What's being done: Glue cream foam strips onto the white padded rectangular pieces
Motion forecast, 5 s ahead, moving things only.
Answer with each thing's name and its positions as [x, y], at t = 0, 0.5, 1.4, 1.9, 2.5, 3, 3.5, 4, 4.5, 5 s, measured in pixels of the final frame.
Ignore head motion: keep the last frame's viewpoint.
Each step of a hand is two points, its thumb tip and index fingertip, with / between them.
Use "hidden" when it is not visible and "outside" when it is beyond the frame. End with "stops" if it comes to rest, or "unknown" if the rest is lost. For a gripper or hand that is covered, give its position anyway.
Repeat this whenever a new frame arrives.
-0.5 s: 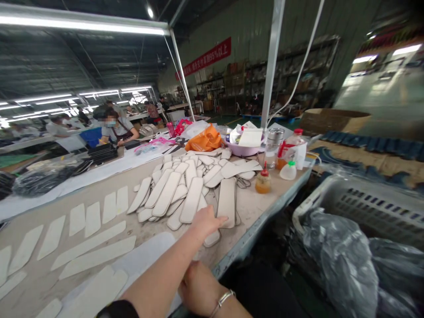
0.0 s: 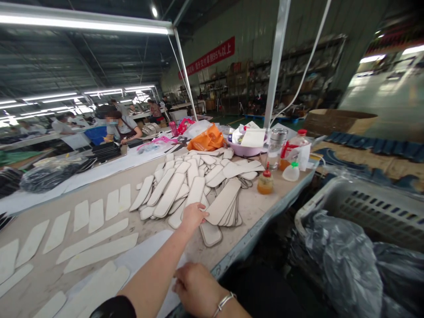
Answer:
white padded rectangular piece: [223, 201] [169, 276] [146, 317] [149, 314] [152, 309] [150, 312] stops
cream foam strip: [108, 290] [108, 290] hidden hidden outside outside [147, 304] [159, 302] stops
left hand: [209, 214]/[208, 209] [138, 298]/[143, 292] unknown
right hand: [177, 288]/[175, 288] [172, 289]/[168, 278] outside/[160, 300] unknown

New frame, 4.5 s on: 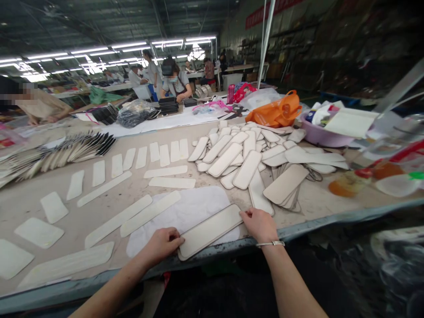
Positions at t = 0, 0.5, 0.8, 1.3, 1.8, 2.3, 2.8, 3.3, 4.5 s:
left hand: [182, 238]/[179, 245] [182, 239]/[177, 244] [182, 240]/[179, 242] [172, 259]/[179, 250] [173, 261]/[183, 252] [173, 259]/[184, 252] [174, 260]/[183, 253] [174, 260]/[184, 253] [189, 271]/[192, 243]
right hand: [242, 211]/[246, 219] [241, 211]/[245, 219] [241, 211]/[245, 219] [240, 212]/[245, 220] [241, 212]/[246, 220] [242, 211]/[246, 220] [214, 229]/[212, 216] [201, 250]/[204, 221] [220, 227]/[231, 206]

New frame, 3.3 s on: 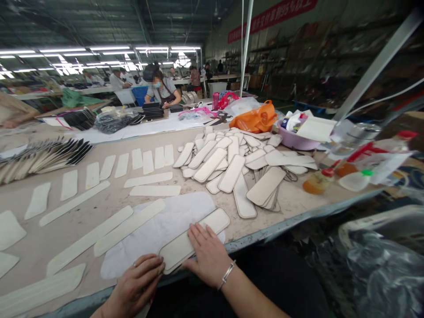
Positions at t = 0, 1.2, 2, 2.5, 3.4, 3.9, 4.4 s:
white padded rectangular piece: [193, 241] [193, 241] [192, 238] [193, 221] [203, 159] stops
cream foam strip: [193, 239] [193, 239] [192, 237] [193, 220] [203, 159] stops
white padded rectangular piece: [266, 185] [266, 185] [266, 185] [266, 185] [267, 185] [206, 226] [191, 236]
left hand: [156, 276]/[167, 267] [173, 285]/[176, 255] [172, 255]/[174, 243] unknown
right hand: [185, 261]/[189, 230] [205, 234]/[216, 211] [215, 223]/[221, 204] [243, 200]/[233, 197] [202, 245]/[199, 245] [203, 246]/[196, 239] [196, 248]/[192, 234]

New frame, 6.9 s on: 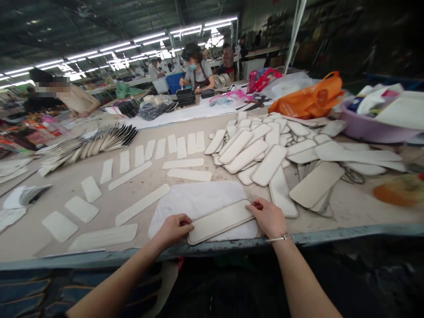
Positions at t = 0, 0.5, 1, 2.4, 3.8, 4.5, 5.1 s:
white padded rectangular piece: [221, 223] [221, 223] [221, 223] [221, 223] [221, 223] [221, 223] [216, 202]
cream foam strip: [221, 221] [219, 221] [218, 222] [219, 223] [219, 220] [219, 220] [215, 201]
left hand: [192, 226]/[190, 228] [191, 225]/[190, 226] [191, 225]/[189, 226] [189, 247]/[196, 243] [188, 250]/[196, 245] [209, 250]/[213, 226] [213, 207]/[209, 203]
right hand: [248, 205]/[251, 208] [248, 205]/[251, 208] [249, 205]/[251, 208] [250, 206]/[252, 208] [235, 217]/[241, 199] [234, 219]/[241, 200] [270, 208]/[265, 194]

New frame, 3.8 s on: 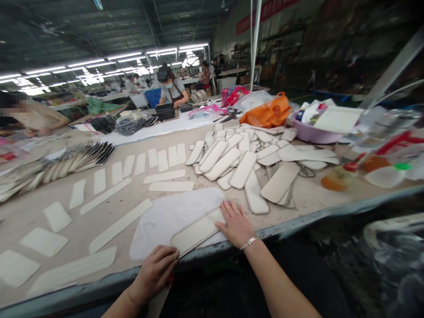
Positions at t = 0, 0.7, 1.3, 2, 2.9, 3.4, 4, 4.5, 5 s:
white padded rectangular piece: [201, 231] [201, 231] [199, 210] [238, 165] stops
cream foam strip: [201, 230] [201, 230] [199, 210] [238, 165] stops
white padded rectangular piece: [281, 182] [281, 182] [281, 182] [281, 182] [282, 181] [242, 213] [206, 224] [203, 226] [203, 226]
cream foam strip: [171, 186] [171, 186] [171, 186] [171, 186] [171, 186] [171, 186] [171, 186] [173, 187] [182, 207]
left hand: [174, 264]/[182, 256] [196, 259]/[198, 235] [195, 215]/[192, 212] [279, 202]/[276, 194] [266, 199]/[264, 200] [207, 220]/[210, 220] [145, 195]/[147, 196] [150, 191]/[151, 193] [147, 203]/[147, 205]
right hand: [217, 222]/[222, 205] [216, 224]/[222, 205] [242, 208]/[237, 196] [212, 238]/[212, 241] unknown

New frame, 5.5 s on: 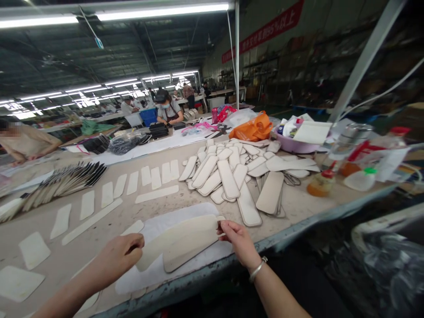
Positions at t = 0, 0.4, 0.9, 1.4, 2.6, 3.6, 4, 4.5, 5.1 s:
cream foam strip: [179, 235] [191, 242] [197, 243] [199, 242] [200, 240] [199, 242] [199, 242] stops
left hand: [138, 249]/[135, 256] [157, 250]/[154, 259] [168, 246]/[167, 255] [170, 249]/[167, 256] [162, 273]/[172, 263] [163, 272]/[171, 263] [163, 272]/[172, 263] [164, 273]/[172, 264] [161, 255]/[164, 250]
right hand: [222, 224]/[217, 228] [225, 222]/[225, 229] [226, 223]/[229, 231] [225, 224]/[230, 232] [225, 225]/[230, 233] [227, 225]/[230, 232] [228, 225]/[235, 231] [169, 280]/[172, 248] [211, 240]/[222, 219]

